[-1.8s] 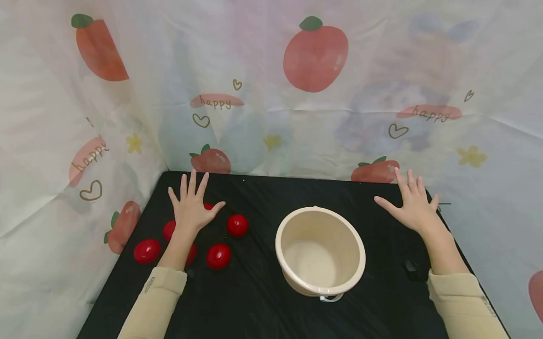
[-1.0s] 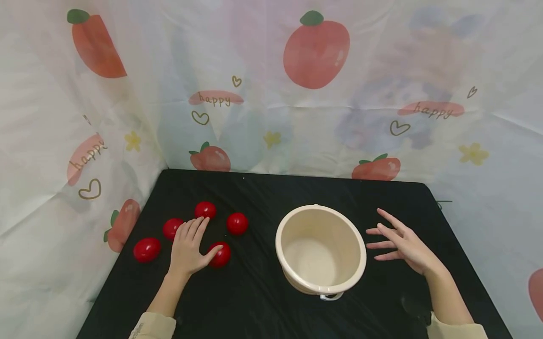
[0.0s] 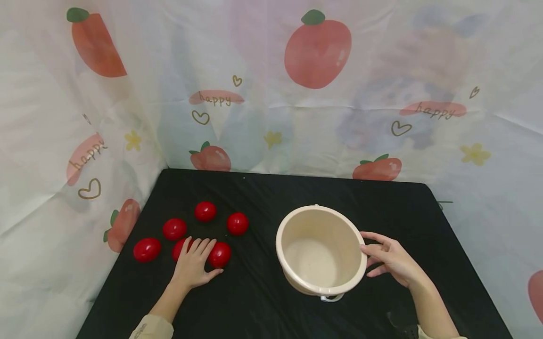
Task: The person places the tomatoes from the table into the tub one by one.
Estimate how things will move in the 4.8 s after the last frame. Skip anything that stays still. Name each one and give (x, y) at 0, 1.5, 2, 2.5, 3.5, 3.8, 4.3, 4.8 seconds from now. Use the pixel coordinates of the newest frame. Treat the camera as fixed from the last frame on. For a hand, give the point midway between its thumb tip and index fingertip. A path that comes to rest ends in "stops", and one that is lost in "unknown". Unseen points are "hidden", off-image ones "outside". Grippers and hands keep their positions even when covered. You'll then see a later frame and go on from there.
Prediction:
red tomato: (219, 254) (266, 213) (312, 230) (330, 247) (326, 259) (325, 259) (319, 258) (319, 258)
left hand: (229, 254) (276, 213) (320, 229) (339, 246) (334, 258) (334, 258) (341, 259) (328, 240)

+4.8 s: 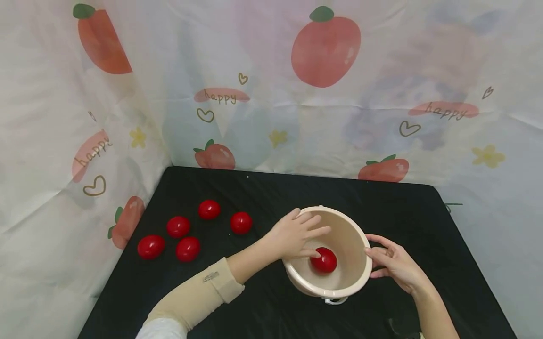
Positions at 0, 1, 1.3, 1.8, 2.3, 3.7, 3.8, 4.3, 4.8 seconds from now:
red tomato: (151, 247) (151, 247) (151, 247) (153, 247) (151, 247) (244, 210) (257, 212) (310, 235) (321, 255)
left hand: (333, 241) (166, 232) (157, 243) (164, 246) (162, 247) (254, 209) (266, 210) (318, 234) (331, 253)

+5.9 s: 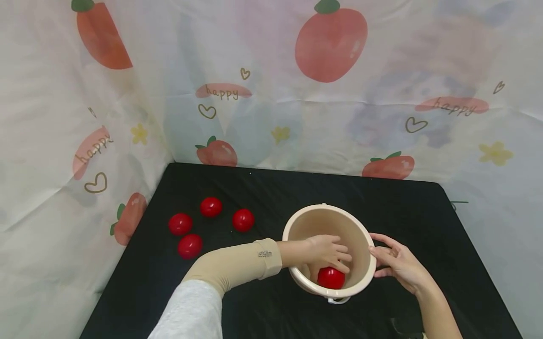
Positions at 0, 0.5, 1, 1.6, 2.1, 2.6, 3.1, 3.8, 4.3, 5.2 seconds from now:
red tomato: (190, 246) (190, 246) (190, 246) (190, 246) (190, 246) (190, 246) (190, 246) (192, 246) (206, 229) (295, 211)
left hand: (342, 276) (340, 273) (352, 271) (318, 228) (241, 222) (202, 243) (199, 246) (202, 244) (216, 226) (302, 210)

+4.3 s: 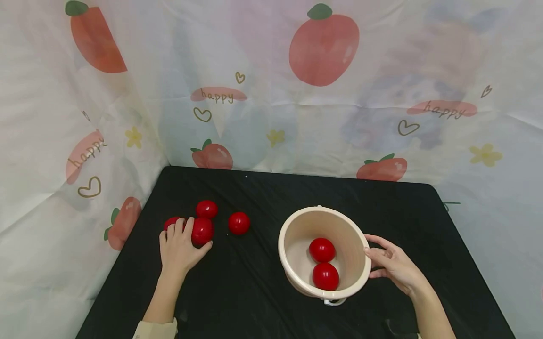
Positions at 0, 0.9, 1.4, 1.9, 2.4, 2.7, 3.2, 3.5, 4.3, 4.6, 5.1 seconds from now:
red tomato: (201, 232) (291, 212) (314, 234) (318, 251) (312, 257) (309, 259) (304, 262) (298, 260) stops
left hand: (212, 229) (298, 212) (322, 234) (326, 250) (320, 256) (316, 258) (315, 260) (321, 257) (231, 191) (193, 211) (185, 225)

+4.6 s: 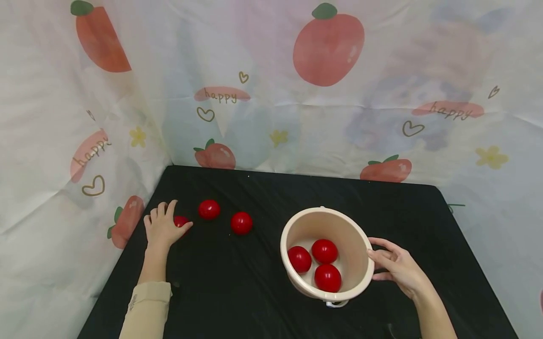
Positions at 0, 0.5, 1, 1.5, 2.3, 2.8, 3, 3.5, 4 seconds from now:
red tomato: (180, 223) (180, 223) (179, 227) (189, 216) (273, 203) (320, 228) (332, 241) (337, 254) (340, 258)
left hand: (195, 210) (188, 224) (190, 226) (201, 215) (282, 203) (328, 228) (340, 239) (345, 252) (349, 257)

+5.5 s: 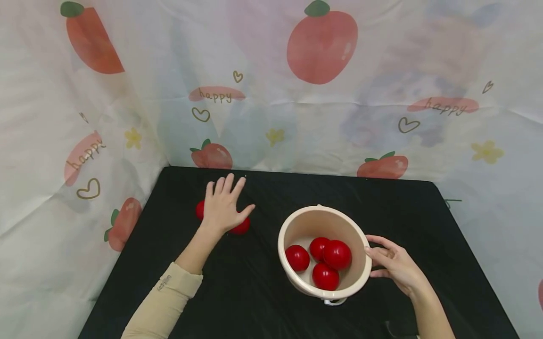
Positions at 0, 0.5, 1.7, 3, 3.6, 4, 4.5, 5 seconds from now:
red tomato: (200, 210) (200, 210) (207, 210) (293, 208) (319, 239) (317, 243) (313, 247) hidden
left hand: (258, 192) (217, 196) (218, 209) (300, 207) (327, 237) (324, 241) (321, 245) (328, 242)

